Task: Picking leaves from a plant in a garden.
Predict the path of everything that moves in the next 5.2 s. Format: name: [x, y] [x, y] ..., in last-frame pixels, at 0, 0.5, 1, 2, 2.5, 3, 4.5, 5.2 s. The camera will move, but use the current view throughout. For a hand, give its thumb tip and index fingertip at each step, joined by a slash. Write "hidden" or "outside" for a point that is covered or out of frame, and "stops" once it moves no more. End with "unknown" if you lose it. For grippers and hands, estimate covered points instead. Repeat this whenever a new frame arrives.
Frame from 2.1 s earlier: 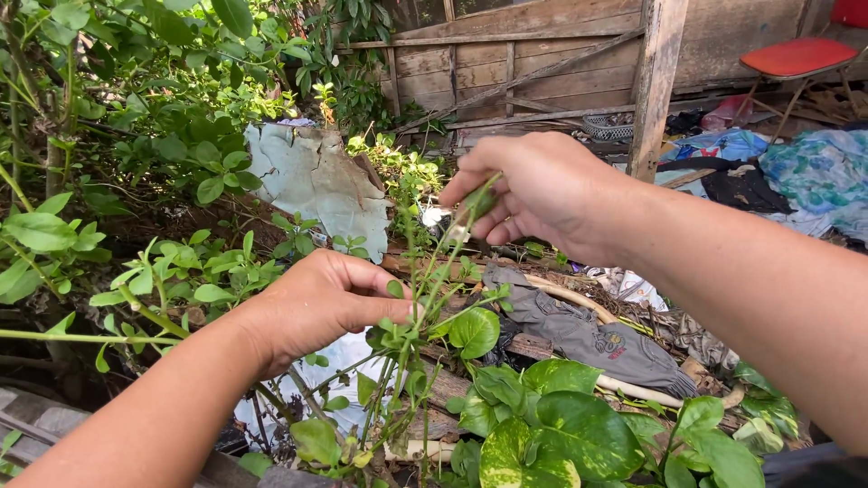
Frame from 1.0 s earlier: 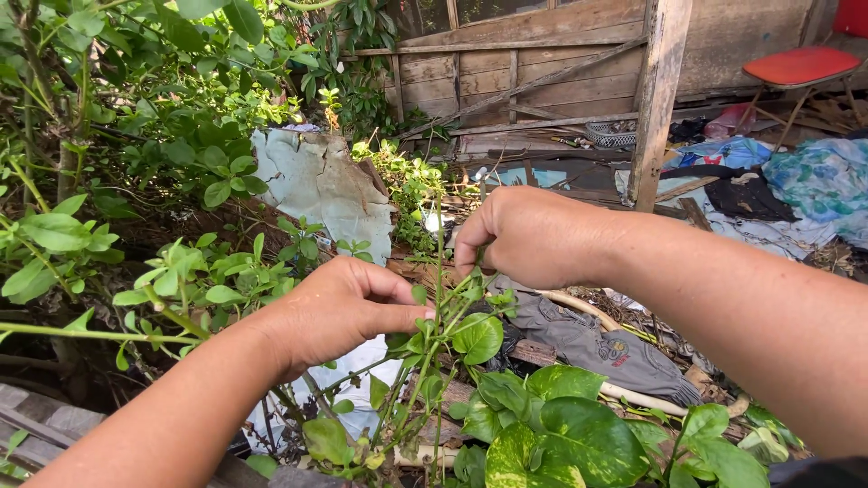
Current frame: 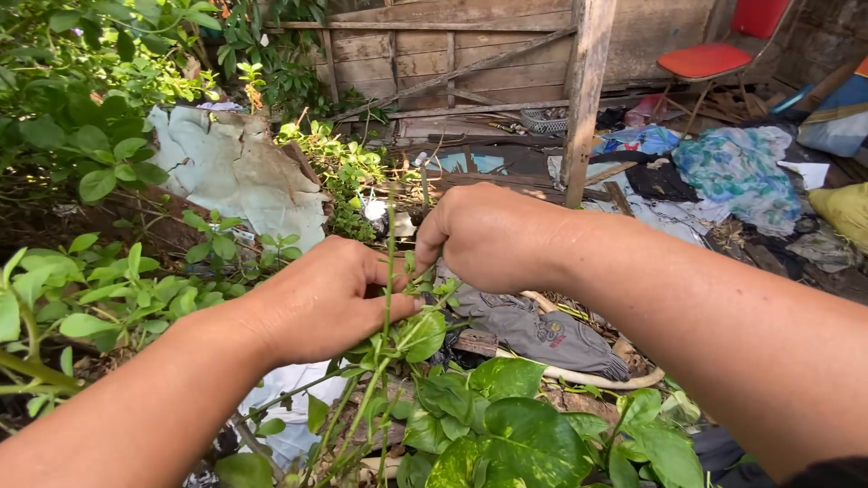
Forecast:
thin branching plant stem: [384, 352] [380, 346] [311, 329] [302, 338] [298, 344] [300, 345] [266, 336] [266, 336]
bunch of green leaves: hidden hidden [447, 154] [705, 355] [682, 416] [669, 393] [686, 430] [674, 430]
left hand: [413, 312]/[403, 314] [421, 304]/[393, 313] [427, 244]/[426, 282] [396, 258]/[358, 295] [393, 261]/[360, 295] [396, 263]/[361, 297] [648, 2]/[570, 40] [623, 447]/[619, 447]
right hand: [465, 256]/[423, 263] [435, 182]/[405, 198] [440, 129]/[434, 99] [643, 370]/[651, 368] [639, 432]/[638, 433] [647, 391]/[640, 403] [657, 440]/[649, 441] [643, 439]/[635, 440]

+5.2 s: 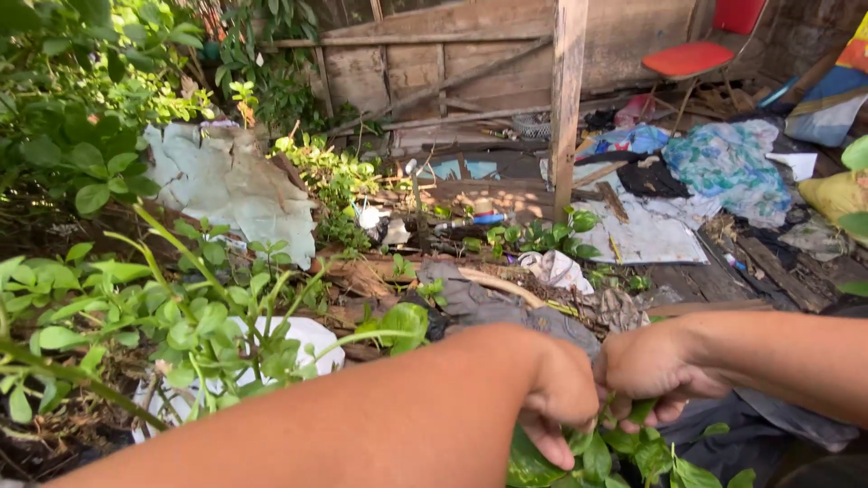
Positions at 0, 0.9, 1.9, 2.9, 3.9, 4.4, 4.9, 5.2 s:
long leafy green stem: hidden hidden hidden [755, 298] [605, 315] [615, 319] [619, 326] [613, 337]
bunch of green leaves: [640, 409] [631, 386] hidden [682, 127] [678, 186] [687, 170] [655, 192] [637, 212]
left hand: [589, 426]/[588, 428] [528, 358]/[522, 371] [569, 323]/[579, 318] [669, 219]/[675, 214] [514, 190]/[514, 193] [518, 195]/[517, 202] [555, 208]/[555, 209] [549, 231]/[545, 228]
right hand: [612, 420]/[605, 422] [602, 394]/[592, 393] unknown

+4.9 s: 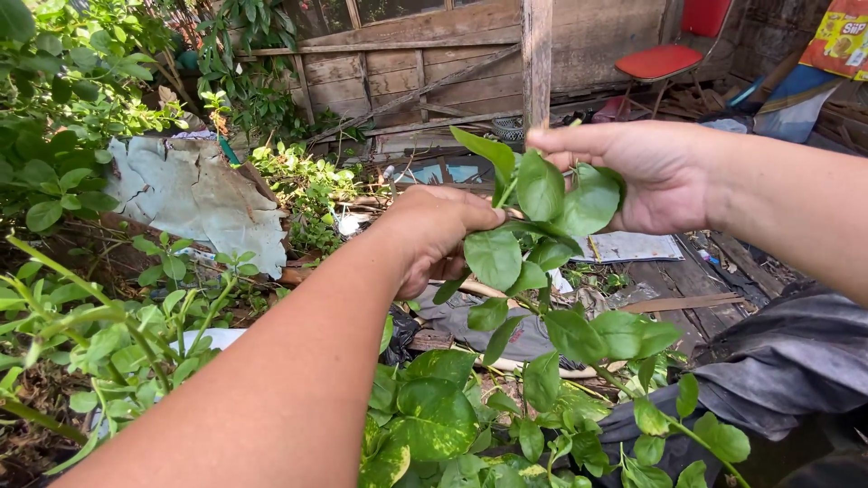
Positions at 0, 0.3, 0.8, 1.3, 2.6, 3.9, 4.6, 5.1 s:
long leafy green stem: [563, 332] [558, 343] [555, 351] [559, 341] [570, 333] stops
bunch of green leaves: [594, 198] [579, 218] [595, 226] [602, 231] [574, 246] [592, 208] [574, 217] [590, 216]
left hand: [499, 216]/[501, 215] [494, 238]/[492, 234] [492, 248]/[495, 248] [489, 242]/[490, 238] [518, 236]/[510, 231] [516, 229]/[516, 226] [517, 231]/[517, 229] [515, 234]/[510, 230]
right hand: [540, 137]/[538, 160] [538, 186]/[527, 196] [550, 208]/[537, 206] [552, 204]/[546, 210] [526, 218]/[518, 223] [549, 179]/[531, 181] [539, 189]/[528, 187] [545, 194]/[534, 199]

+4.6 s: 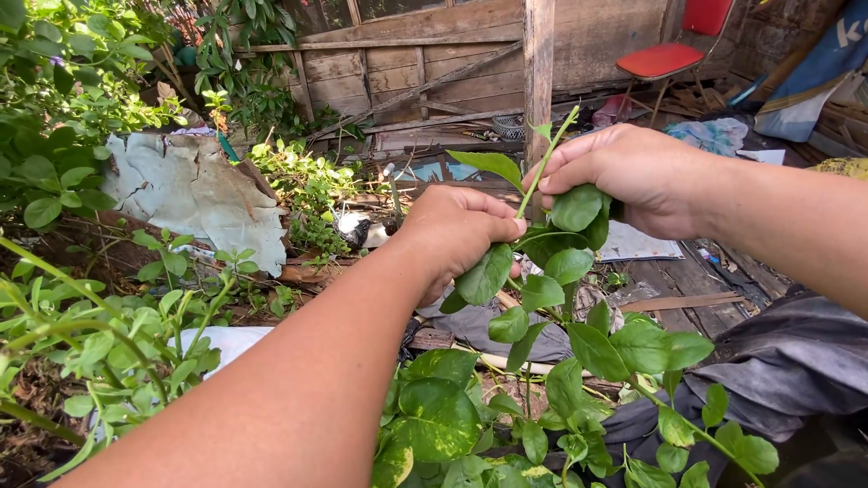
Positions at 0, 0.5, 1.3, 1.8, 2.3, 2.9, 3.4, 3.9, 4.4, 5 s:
long leafy green stem: [572, 329] [571, 330] [574, 329] [578, 328] [577, 328] [574, 332] [583, 325] [594, 319] [596, 321] [593, 329]
bunch of green leaves: [580, 214] [597, 214] [596, 222] [590, 225] [592, 230] [588, 234] [609, 215] [599, 249] [600, 251] [592, 252]
left hand: [523, 229]/[523, 227] [521, 232]/[516, 228] [530, 221]/[539, 221] [522, 238]/[523, 221] [522, 239]/[526, 224] [519, 245]/[526, 233] [525, 236]/[532, 219] [528, 232]/[529, 211] [539, 234]/[539, 214] [534, 240]/[525, 227]
right hand: [545, 187]/[534, 184] [552, 191]/[541, 196] [540, 191]/[517, 201] [545, 194]/[524, 200] [549, 203]/[532, 204] [539, 209]/[533, 217] [557, 184]/[544, 197] [531, 222]/[528, 234] [536, 227]/[533, 230] [542, 229]/[536, 235]

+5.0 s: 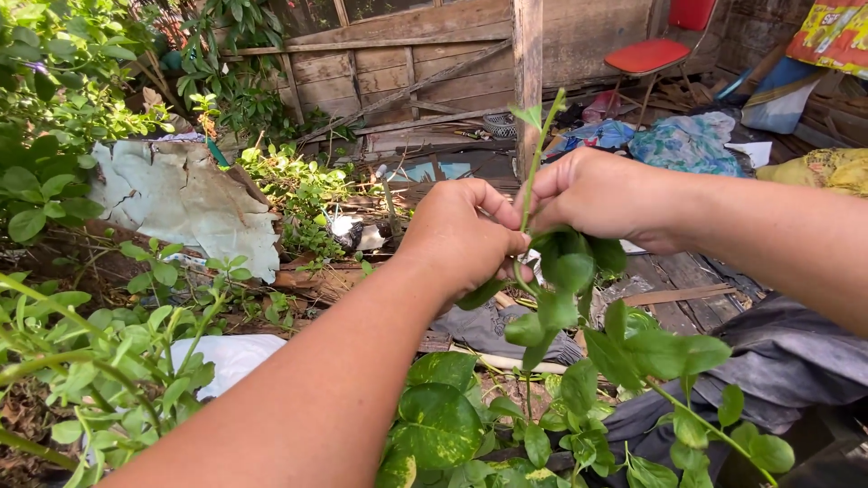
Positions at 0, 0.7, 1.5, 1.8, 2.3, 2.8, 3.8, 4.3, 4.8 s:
long leafy green stem: [586, 329] [602, 314] [606, 318] [609, 322] [594, 326] [597, 315] [602, 308] [605, 307] [609, 308]
bunch of green leaves: [583, 252] [602, 267] [599, 279] [597, 283] [605, 264] [622, 228] [610, 242] [630, 255] [623, 263]
left hand: [525, 242]/[516, 229] [514, 247]/[516, 225] [510, 264]/[513, 258] [508, 249]/[512, 242] [490, 252]/[500, 248] [491, 251]/[484, 255] [502, 258]/[506, 249] [503, 256]/[509, 250] [533, 245]/[526, 250]
right hand: [533, 231]/[527, 236] [531, 245]/[534, 257] [534, 271]/[544, 278] [527, 266]/[539, 275] [535, 257]/[521, 261] [574, 222]/[567, 208] [582, 206]/[562, 218] [548, 251]/[568, 258] [564, 257]/[566, 264]

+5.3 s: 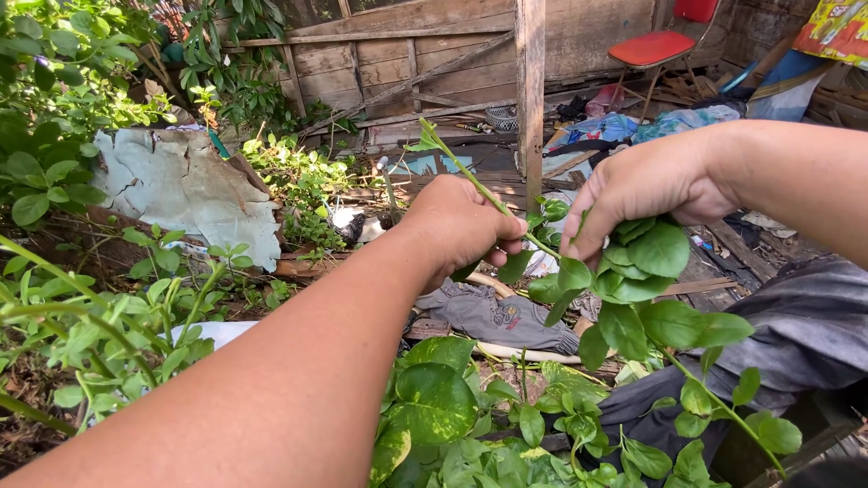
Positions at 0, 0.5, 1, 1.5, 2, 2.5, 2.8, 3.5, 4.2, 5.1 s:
bunch of green leaves: [643, 258] [644, 258] [639, 247] [638, 267] [645, 254] [658, 253] [667, 263] [672, 269] [657, 280] [670, 279]
left hand: [524, 229]/[518, 234] [525, 230]/[519, 237] [522, 237]/[515, 244] [521, 241]/[512, 247] [521, 239]/[513, 244] [526, 235]/[519, 241] [528, 236]/[520, 242] [521, 232]/[526, 226] [514, 225]/[509, 226] [524, 249]/[535, 261]
right hand: [572, 258]/[572, 261] [575, 262]/[571, 265] [562, 241]/[564, 248] [565, 278]/[573, 268] [581, 244]/[576, 246] [607, 245]/[587, 248] [589, 265]/[597, 268] [601, 266]/[593, 276] [578, 281]/[572, 283] [588, 285]/[587, 286]

